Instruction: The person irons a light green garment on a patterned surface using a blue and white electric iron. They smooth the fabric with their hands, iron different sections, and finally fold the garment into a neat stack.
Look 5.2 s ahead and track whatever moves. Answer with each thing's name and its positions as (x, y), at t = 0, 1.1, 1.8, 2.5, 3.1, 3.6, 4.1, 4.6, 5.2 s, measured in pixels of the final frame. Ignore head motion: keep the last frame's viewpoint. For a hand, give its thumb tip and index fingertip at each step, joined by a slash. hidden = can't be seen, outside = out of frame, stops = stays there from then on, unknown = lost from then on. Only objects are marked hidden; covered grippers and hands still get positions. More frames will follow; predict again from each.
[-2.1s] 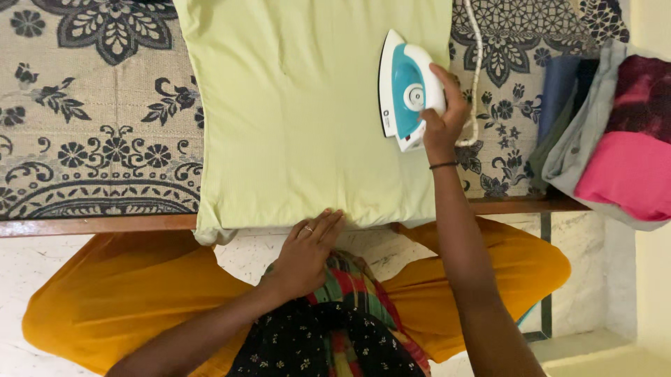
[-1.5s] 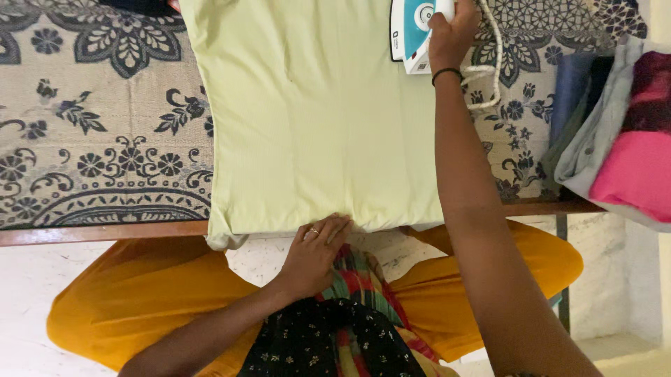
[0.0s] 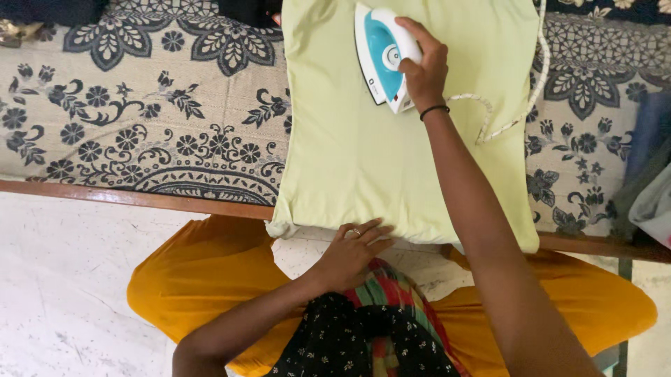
blue and white electric iron: (386, 57) (347, 180) (342, 65) (351, 107) (496, 149) (480, 79) (370, 166) (386, 105) (601, 97)
left hand: (369, 274)/(391, 242) (370, 281)/(383, 247) (367, 284)/(383, 265) (380, 282)/(390, 264) (369, 281)/(387, 261) (368, 284)/(391, 264) (368, 289)/(394, 263) (373, 287)/(395, 261) (371, 288)/(392, 267)
right hand: (405, 65)/(398, 22) (379, 190)/(354, 167) (367, 68)/(347, 31) (375, 116)/(355, 81) (531, 165)/(527, 132) (502, 84)/(507, 49) (404, 176)/(383, 147) (414, 110)/(399, 80) (633, 102)/(640, 67)

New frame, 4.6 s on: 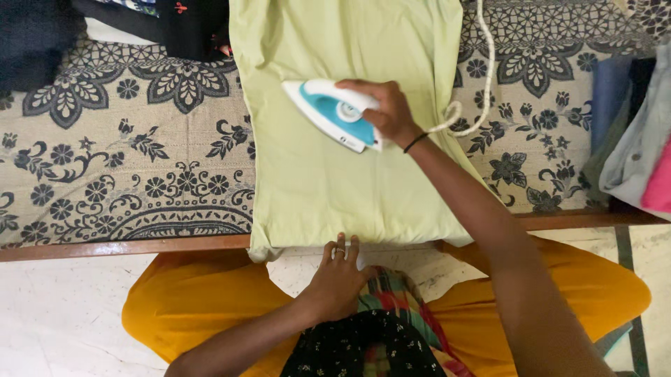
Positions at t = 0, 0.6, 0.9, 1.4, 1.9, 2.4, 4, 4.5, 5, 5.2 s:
blue and white electric iron: (340, 112) (554, 70) (561, 78) stops
light green garment: (356, 126) (356, 126) (356, 126) (356, 126) (359, 157) (355, 147) (364, 147) (397, 126) (387, 129) (381, 127)
left hand: (354, 297)/(373, 267) (353, 298)/(370, 274) (332, 280)/(360, 261) (249, 286)/(232, 255) (271, 263)/(227, 249) (264, 281)/(259, 271) (332, 303)/(335, 249) (343, 314)/(368, 287) (315, 263)/(302, 248) (324, 258)/(304, 245)
right hand: (363, 116)/(343, 87) (582, 72)/(583, 36) (595, 108)/(637, 67) (511, 248)/(512, 229) (495, 247)/(510, 233) (513, 245)/(517, 233) (371, 64)/(362, 66) (376, 61)/(380, 56) (368, 43)/(381, 49) (377, 59)/(394, 21)

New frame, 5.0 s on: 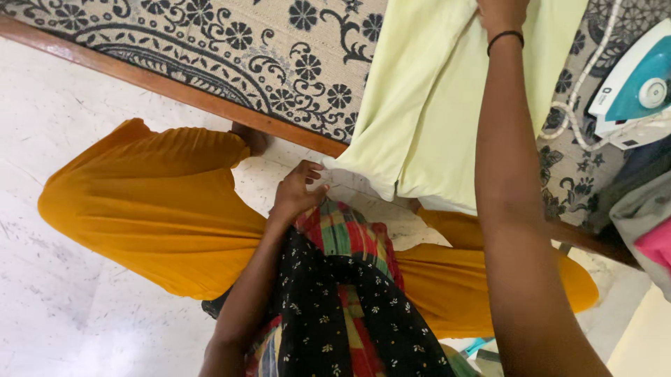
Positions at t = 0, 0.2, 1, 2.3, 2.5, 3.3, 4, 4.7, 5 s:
light green garment: (456, 84) (454, 78) (427, 63) (470, 37) (472, 54) (428, 120) (416, 162) (426, 158) (466, 69)
left hand: (327, 187)/(318, 168) (336, 187)/(320, 167) (338, 198)/(331, 189) (309, 217)/(318, 202) (312, 214)/(317, 199) (310, 224)/(310, 210) (305, 233)/(310, 214) (300, 233)/(311, 208) (290, 228)/(307, 208)
right hand: outside (478, 4)/outside (445, 6)/outside outside outside (466, 131)/(455, 132) (360, 221)/(360, 204) (382, 212)/(387, 199) (399, 235)/(398, 225)

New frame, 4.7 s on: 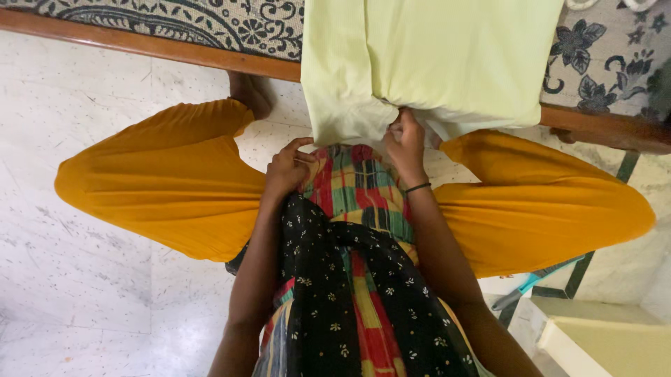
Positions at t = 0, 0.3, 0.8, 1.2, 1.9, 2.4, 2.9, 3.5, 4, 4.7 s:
blue and white electric iron: outside outside outside outside outside hidden hidden outside (342, 7) outside
light green garment: (425, 47) outside stops
left hand: (303, 170)/(310, 143) (291, 166)/(304, 141) (319, 155)/(342, 134) (332, 155)/(356, 134) (338, 164)/(360, 147) (347, 146)/(373, 125) (338, 130)/(375, 103) (349, 157)/(372, 136) (346, 141)/(366, 130) (340, 141)/(365, 122)
right hand: (388, 129)/(391, 113) (411, 148)/(407, 137) (516, 134)/(519, 124) outside outside outside outside outside (371, 2)/outside outside

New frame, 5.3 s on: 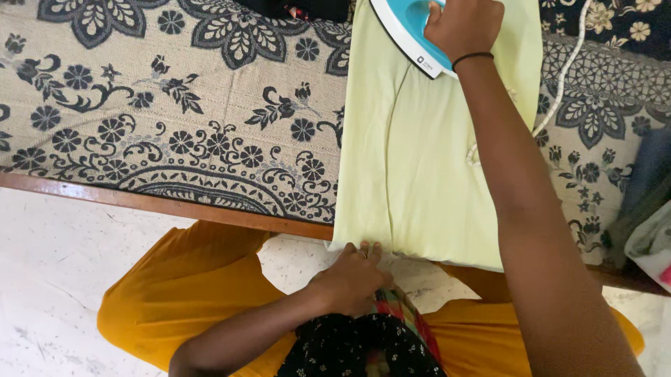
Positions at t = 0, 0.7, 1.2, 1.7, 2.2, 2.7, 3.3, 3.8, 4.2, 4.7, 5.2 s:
blue and white electric iron: (415, 29) (445, 26) (368, 208) (375, 142) (377, 77) (385, 38) (466, 9) (564, 86) (647, 151) (588, 156) (573, 188)
left hand: (369, 306)/(389, 285) (366, 308)/(395, 293) (364, 301)/(376, 286) (360, 307)/(380, 286) (355, 307)/(382, 290) (360, 312)/(381, 292) (361, 312)/(377, 293) (354, 303)/(378, 292) (351, 307)/(378, 288) (353, 297)/(379, 286) (342, 280)/(371, 269)
right hand: (432, 9)/(449, 7) (470, 32)/(490, 15) (389, 209)/(402, 187) (397, 135)/(410, 117) (404, 68)/(419, 51) (404, 25)/(420, 12) outside outside (663, 164)/outside (600, 157)/(627, 142) (479, 199)/(497, 171)

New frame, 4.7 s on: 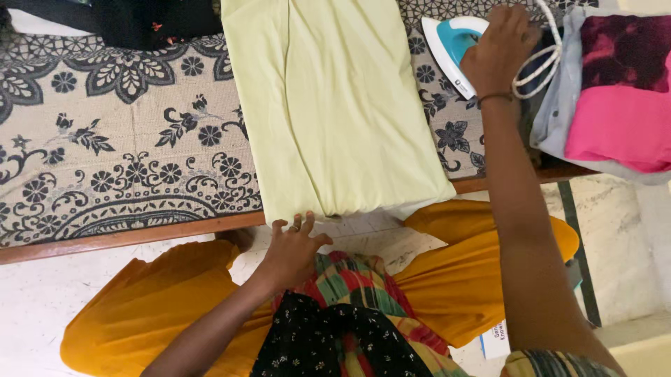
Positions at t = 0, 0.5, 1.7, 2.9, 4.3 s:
blue and white electric iron: (463, 52) (456, 84) stops
light green garment: (330, 105) (330, 105) (324, 141) (317, 134) (306, 109)
left hand: (304, 257)/(327, 240) (284, 243)/(310, 225) (272, 225)/(301, 204) (343, 255)/(352, 218) (339, 256)/(346, 222)
right hand: (479, 52)/(492, 28) (392, 129)/(394, 97) (441, 208)/(443, 207) (378, 225)/(379, 220) (370, 29)/(373, 31)

